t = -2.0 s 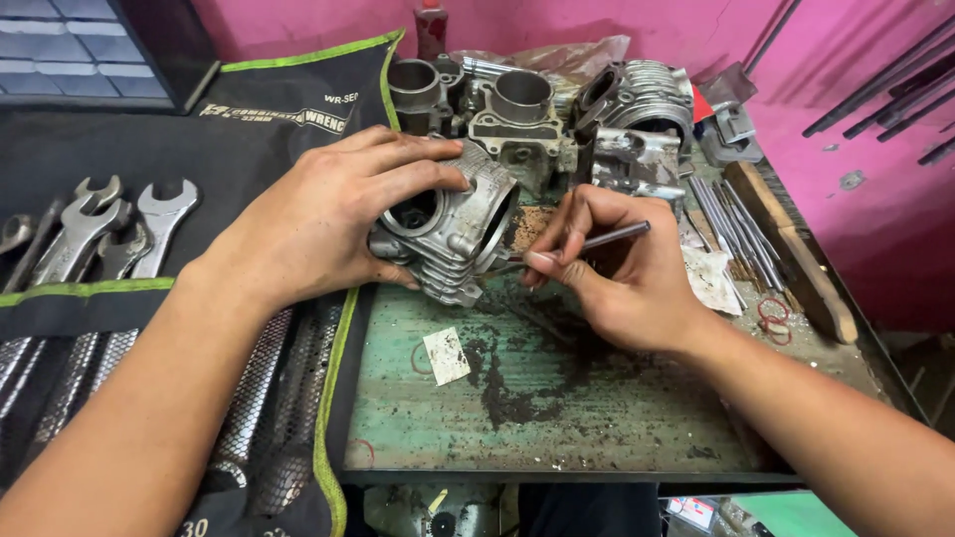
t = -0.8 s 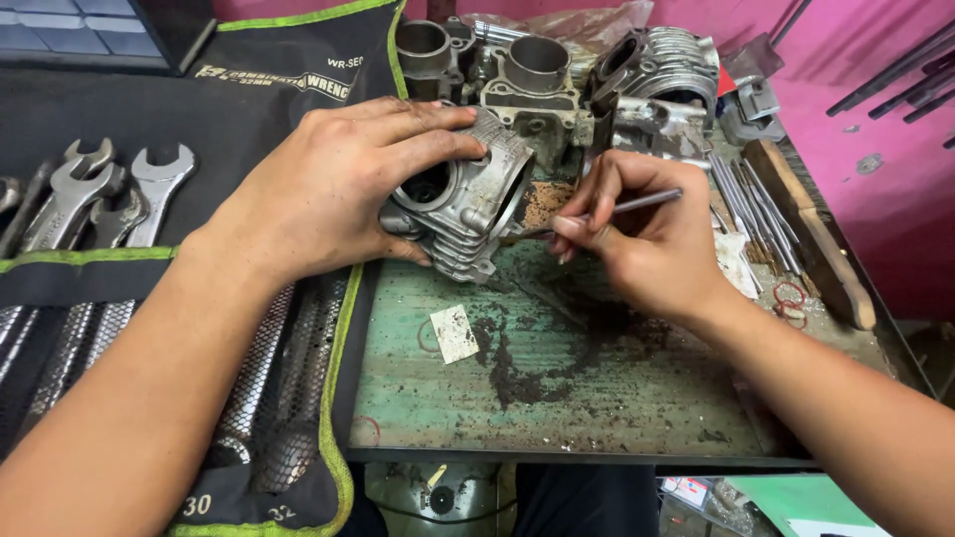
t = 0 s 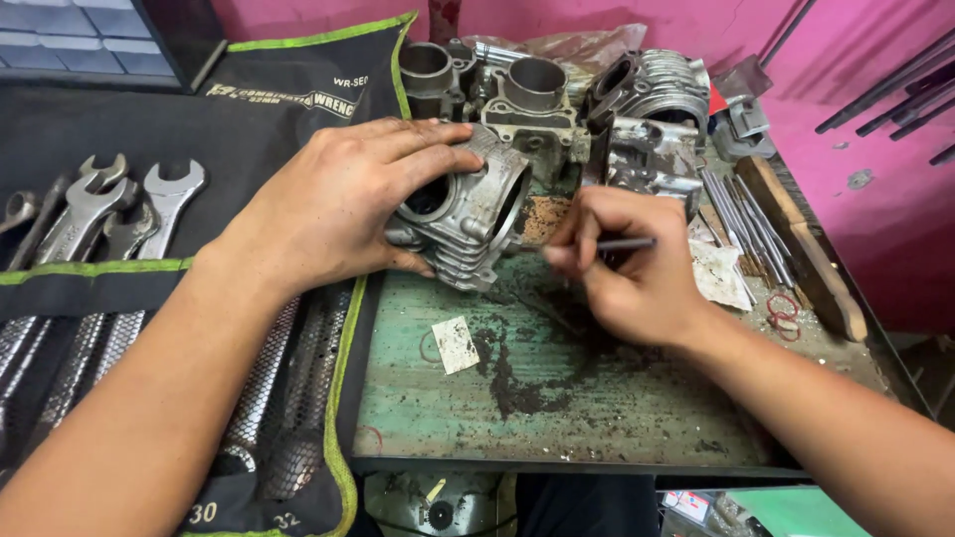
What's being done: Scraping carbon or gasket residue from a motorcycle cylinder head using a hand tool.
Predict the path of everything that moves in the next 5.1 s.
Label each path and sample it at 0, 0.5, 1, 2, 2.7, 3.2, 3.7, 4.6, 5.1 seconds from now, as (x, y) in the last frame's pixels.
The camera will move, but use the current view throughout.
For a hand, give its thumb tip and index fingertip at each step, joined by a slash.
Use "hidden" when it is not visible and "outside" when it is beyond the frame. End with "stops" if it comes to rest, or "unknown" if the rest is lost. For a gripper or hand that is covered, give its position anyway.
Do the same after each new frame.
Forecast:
thin metal scraper tool: (579, 246) (587, 229) (591, 225) (582, 236) (586, 274) (580, 257) (577, 253) (588, 275) (601, 279)
right hand: (551, 248)/(592, 277) (548, 233)/(603, 244) (551, 225)/(596, 243) (597, 248)/(586, 262) (591, 273)/(568, 288) (550, 263)/(573, 280) (578, 259)/(566, 263) (547, 280)/(536, 279) (547, 288)/(564, 291)

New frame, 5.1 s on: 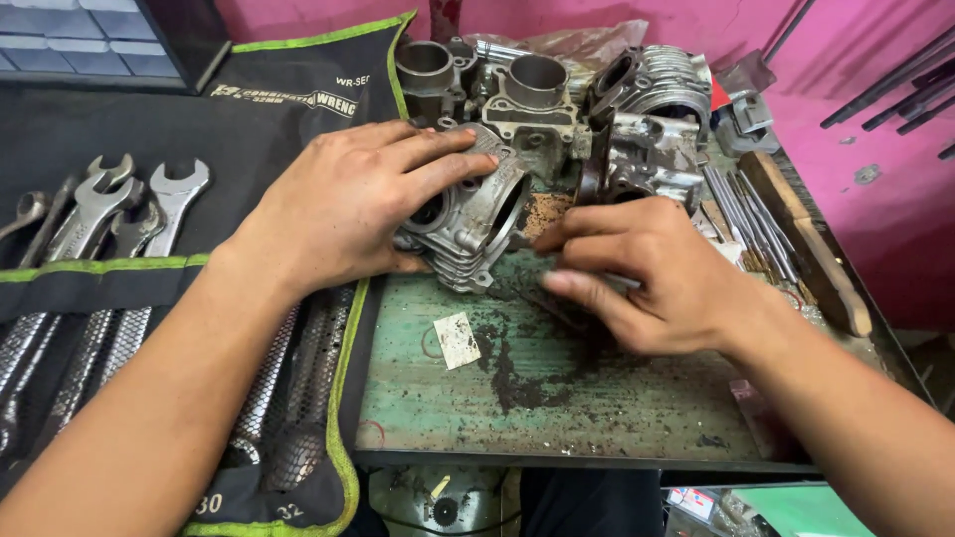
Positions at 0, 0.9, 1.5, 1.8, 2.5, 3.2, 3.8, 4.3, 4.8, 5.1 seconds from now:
thin metal scraper tool: (600, 274) (579, 269) (577, 259) (567, 263) (579, 240) (580, 244) (589, 254) (580, 229) stops
right hand: (546, 283)/(564, 287) (537, 283)/(524, 288) (536, 273)/(518, 294) (521, 276)/(514, 287) (537, 236)/(563, 255) (539, 241)/(537, 266) (545, 261)/(539, 302) (537, 231)/(523, 240) (544, 240)/(526, 252) (540, 239)/(516, 250)

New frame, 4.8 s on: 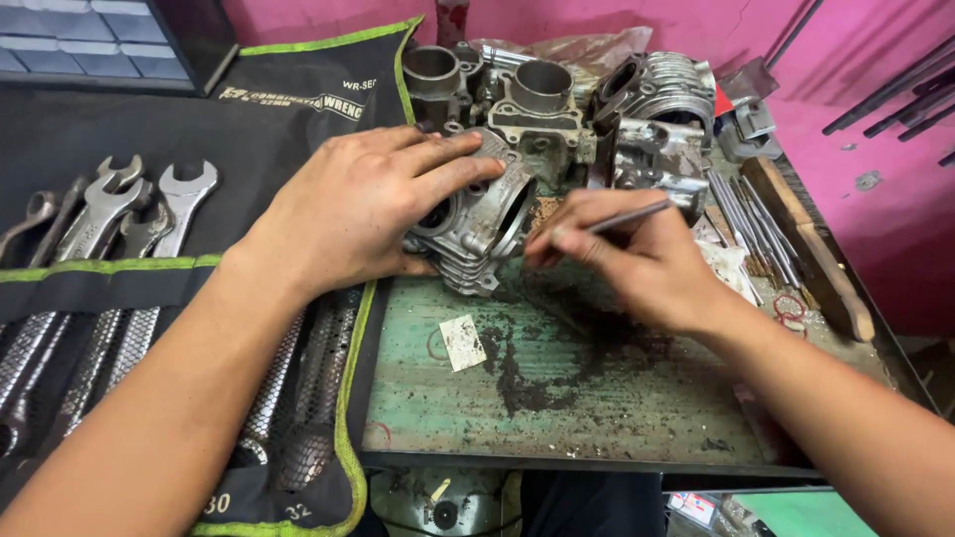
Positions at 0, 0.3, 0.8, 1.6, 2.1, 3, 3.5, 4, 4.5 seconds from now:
thin metal scraper tool: (594, 228) (591, 233) (600, 219) (603, 225) (572, 250) (597, 213) (584, 220) (569, 248) (579, 250)
right hand: (550, 242)/(532, 254) (548, 241)/(523, 252) (564, 223)/(537, 233) (561, 217)/(542, 227) (524, 260)/(517, 259) (554, 220)/(537, 235) (547, 224)/(539, 238) (531, 257)/(521, 279) (531, 263)/(517, 252)

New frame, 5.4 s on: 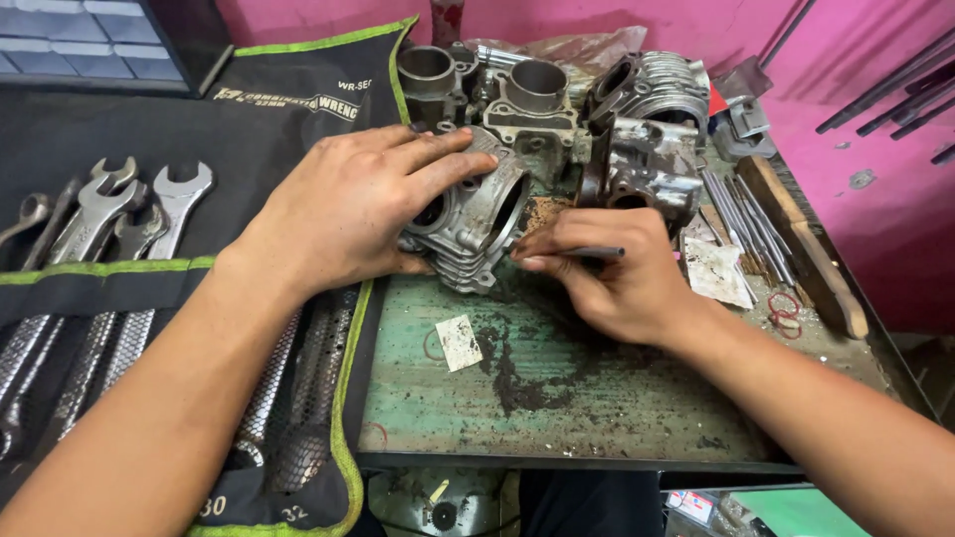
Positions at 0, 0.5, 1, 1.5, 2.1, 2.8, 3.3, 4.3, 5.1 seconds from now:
thin metal scraper tool: (570, 252) (577, 240) (572, 257) (574, 270) (573, 259) (573, 227) (571, 233) (557, 219) (559, 225)
right hand: (521, 262)/(520, 261) (529, 247)/(522, 253) (519, 281)/(514, 280) (517, 297)/(509, 300) (527, 265)/(522, 283) (528, 236)/(526, 248) (529, 246)/(528, 246) (509, 235)/(514, 250) (519, 237)/(517, 256)

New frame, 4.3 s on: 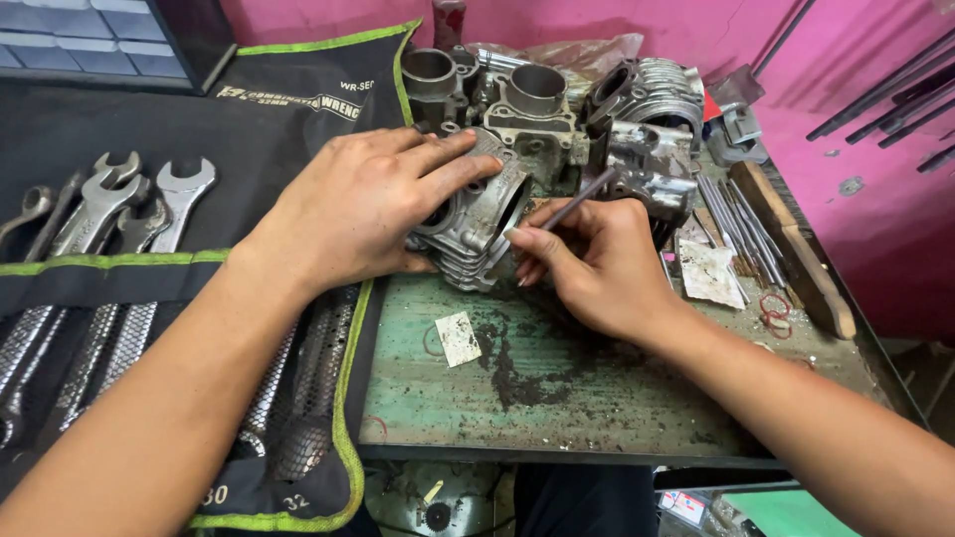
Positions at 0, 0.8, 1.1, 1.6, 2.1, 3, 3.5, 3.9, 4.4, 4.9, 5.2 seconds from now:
thin metal scraper tool: (558, 218) (559, 224) (571, 236) (583, 224) (589, 221) (606, 222) (620, 219) (630, 203) (622, 196) (633, 145) (630, 154)
left hand: (418, 275)/(491, 156) (420, 276)/(491, 158) (426, 273)/(500, 159) (423, 279)/(512, 205) (425, 269)/(509, 212) (429, 287)/(503, 140) stops
right hand: (511, 233)/(516, 249) (520, 236)/(518, 254) (520, 256)/(514, 266) (535, 227)/(534, 241) (535, 233)/(542, 225) (550, 219)/(567, 215) (565, 206)/(579, 220) (578, 189)/(592, 203) (566, 189)/(580, 203) (574, 135)/(595, 160) (556, 165)/(582, 181)

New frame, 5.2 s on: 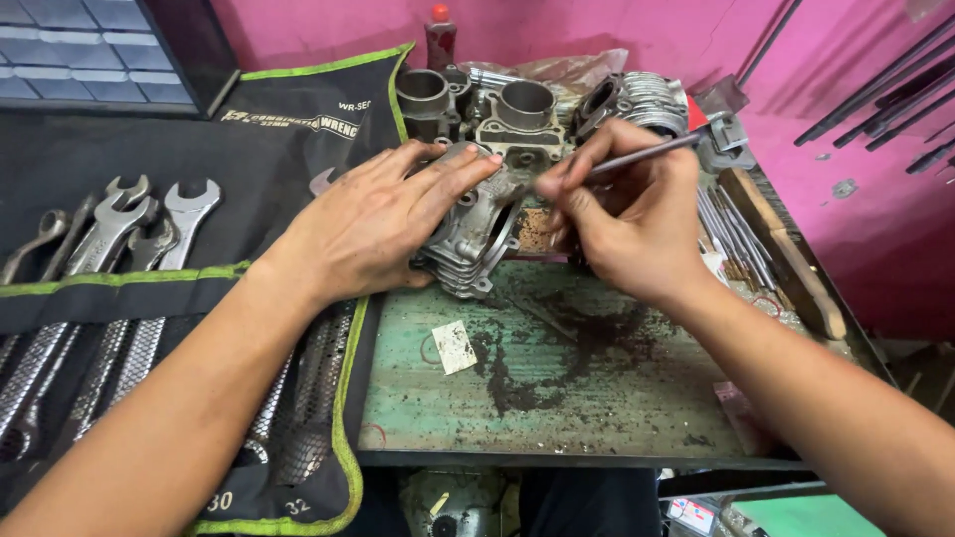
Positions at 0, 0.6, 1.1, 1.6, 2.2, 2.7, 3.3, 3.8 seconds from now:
thin metal scraper tool: (609, 166) (594, 162) (602, 115) (595, 123) (586, 146) (596, 135) (575, 218) (561, 187)
left hand: (423, 296)/(490, 158) (420, 298)/(492, 159) (422, 299)/(490, 157) (423, 301)/(487, 158) (429, 294)/(450, 180) (422, 298)/(444, 191) (426, 297)/(459, 167) (436, 293)/(458, 144)
right hand: (540, 178)/(565, 192) (533, 161)/(557, 179) (531, 133)/(574, 137) (531, 152)/(570, 148) (523, 168)/(569, 174) (529, 138)/(570, 157) (534, 198)/(548, 233) (509, 189)/(540, 204)

